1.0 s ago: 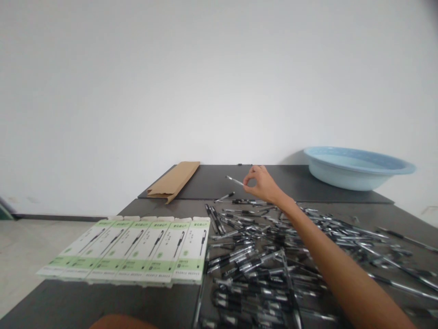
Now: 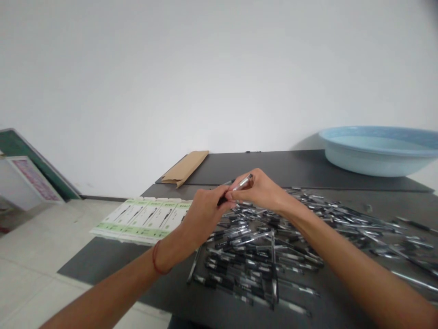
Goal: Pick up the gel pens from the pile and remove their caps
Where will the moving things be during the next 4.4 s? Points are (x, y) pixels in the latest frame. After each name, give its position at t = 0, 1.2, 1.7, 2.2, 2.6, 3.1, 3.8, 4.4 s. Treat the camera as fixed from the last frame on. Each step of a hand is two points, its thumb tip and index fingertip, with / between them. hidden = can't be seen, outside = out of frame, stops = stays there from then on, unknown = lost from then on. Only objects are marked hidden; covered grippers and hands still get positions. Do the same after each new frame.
clear gel pen barrel with black grip: (236, 188) (244, 169) (233, 162) (228, 159) (218, 166) (225, 171) (217, 165) (234, 175)
thin black ink refill: hidden hidden hidden hidden (256, 170) hidden hidden (265, 145)
left hand: (236, 202)/(236, 197) (238, 176)/(234, 189) (229, 168)/(226, 180) (224, 166)/(227, 170) (221, 165)/(218, 167) (232, 176)/(230, 179) (225, 168)/(215, 174) (241, 179)/(231, 185)
right hand: (227, 199)/(228, 200) (249, 233)/(244, 238) (253, 218)/(248, 213) (251, 212)/(249, 214) (259, 181)/(262, 182) (258, 195)/(254, 196) (251, 226)/(246, 223) (260, 150)/(263, 151)

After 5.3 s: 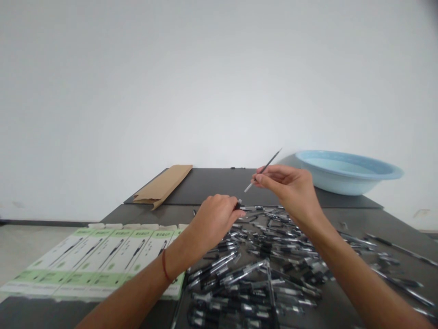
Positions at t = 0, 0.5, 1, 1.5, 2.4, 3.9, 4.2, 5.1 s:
thin black ink refill: (264, 170) (264, 170) (357, 135) (275, 161) (284, 157) (281, 158) stops
left hand: (246, 212)/(233, 217) (245, 213)/(233, 218) (245, 214)/(233, 218) (248, 214)/(232, 219) (233, 205)/(240, 210) (249, 211)/(234, 214) (249, 210)/(233, 215) (244, 208)/(233, 216)
right hand: (255, 177)/(258, 175) (254, 177)/(255, 175) (306, 153)/(306, 147) (263, 170)/(265, 168) (271, 166)/(273, 161) (268, 168)/(271, 164) stops

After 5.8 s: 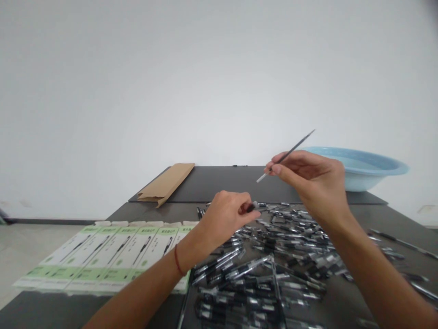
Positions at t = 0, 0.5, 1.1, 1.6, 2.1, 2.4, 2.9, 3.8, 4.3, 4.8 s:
clear gel pen barrel with black grip: (251, 207) (253, 204) (249, 200) (244, 196) (271, 178) (271, 177) (278, 174) (282, 173) (286, 171) (287, 171)
thin black ink refill: (286, 155) (282, 163) (257, 179) (242, 187) (258, 160) (259, 160) (264, 157) (268, 155) (271, 153) (272, 152)
small silver pen tip cap: hidden hidden hidden hidden hidden hidden hidden (256, 233) (274, 257) (280, 264)
left hand: (259, 213)/(248, 216) (259, 213)/(251, 218) (257, 208)/(249, 213) (253, 199)/(247, 200) (232, 231)/(235, 231) (232, 232)/(235, 233) (236, 237)/(236, 235) (258, 228)/(259, 239) (283, 262)/(286, 256) (290, 273)/(297, 265)
right hand: (273, 167)/(276, 166) (273, 176)/(271, 174) (253, 193)/(251, 189) (241, 218)/(239, 219) (262, 175)/(264, 184) (262, 174)/(268, 184) (269, 171)/(274, 182) (273, 171)/(277, 183) (278, 170)/(280, 183) (279, 170)/(282, 181)

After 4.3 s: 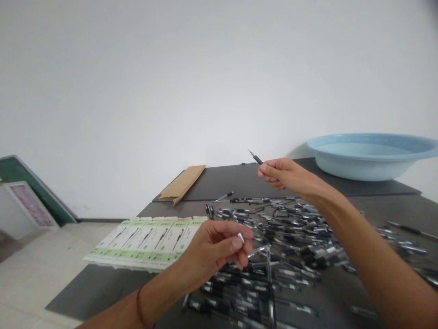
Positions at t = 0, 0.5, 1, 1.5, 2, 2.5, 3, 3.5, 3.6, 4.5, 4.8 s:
clear gel pen barrel with black grip: (265, 167) (266, 167) (267, 166) (268, 167) (271, 191) (271, 214) (269, 225) (270, 220) (270, 220) (268, 220) (267, 216)
thin black ink refill: (250, 152) (251, 151) (251, 150) (252, 151) (245, 190) hidden hidden hidden hidden hidden hidden
left hand: (246, 241)/(253, 238) (249, 249)/(259, 244) (254, 249)/(251, 245) (260, 256)/(243, 249) (255, 248)/(236, 247) (252, 247)/(235, 246) (251, 246)/(234, 245) (247, 244)/(232, 244) (247, 243)/(232, 241) (248, 242)/(232, 241) (254, 232)/(238, 228)
right hand: (256, 167)/(262, 178) (257, 166)/(264, 176) (258, 168)/(264, 177) (259, 168)/(264, 178) (270, 200)/(275, 212) (274, 229)/(281, 237) (274, 240)/(285, 249) (274, 234)/(278, 243) (275, 231)/(277, 241) (273, 235)/(279, 245) (271, 227)/(276, 237)

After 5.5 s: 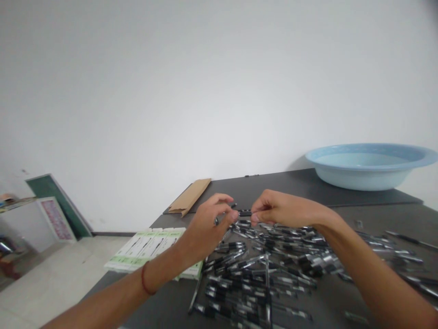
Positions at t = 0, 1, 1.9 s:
clear gel pen barrel with black grip: (253, 214) (248, 213) (253, 203)
left hand: (238, 216)/(237, 218) (235, 212)/(235, 214) (239, 201)/(250, 200)
right hand: (254, 220)/(262, 231) (248, 220)/(257, 232) (247, 206)/(253, 213)

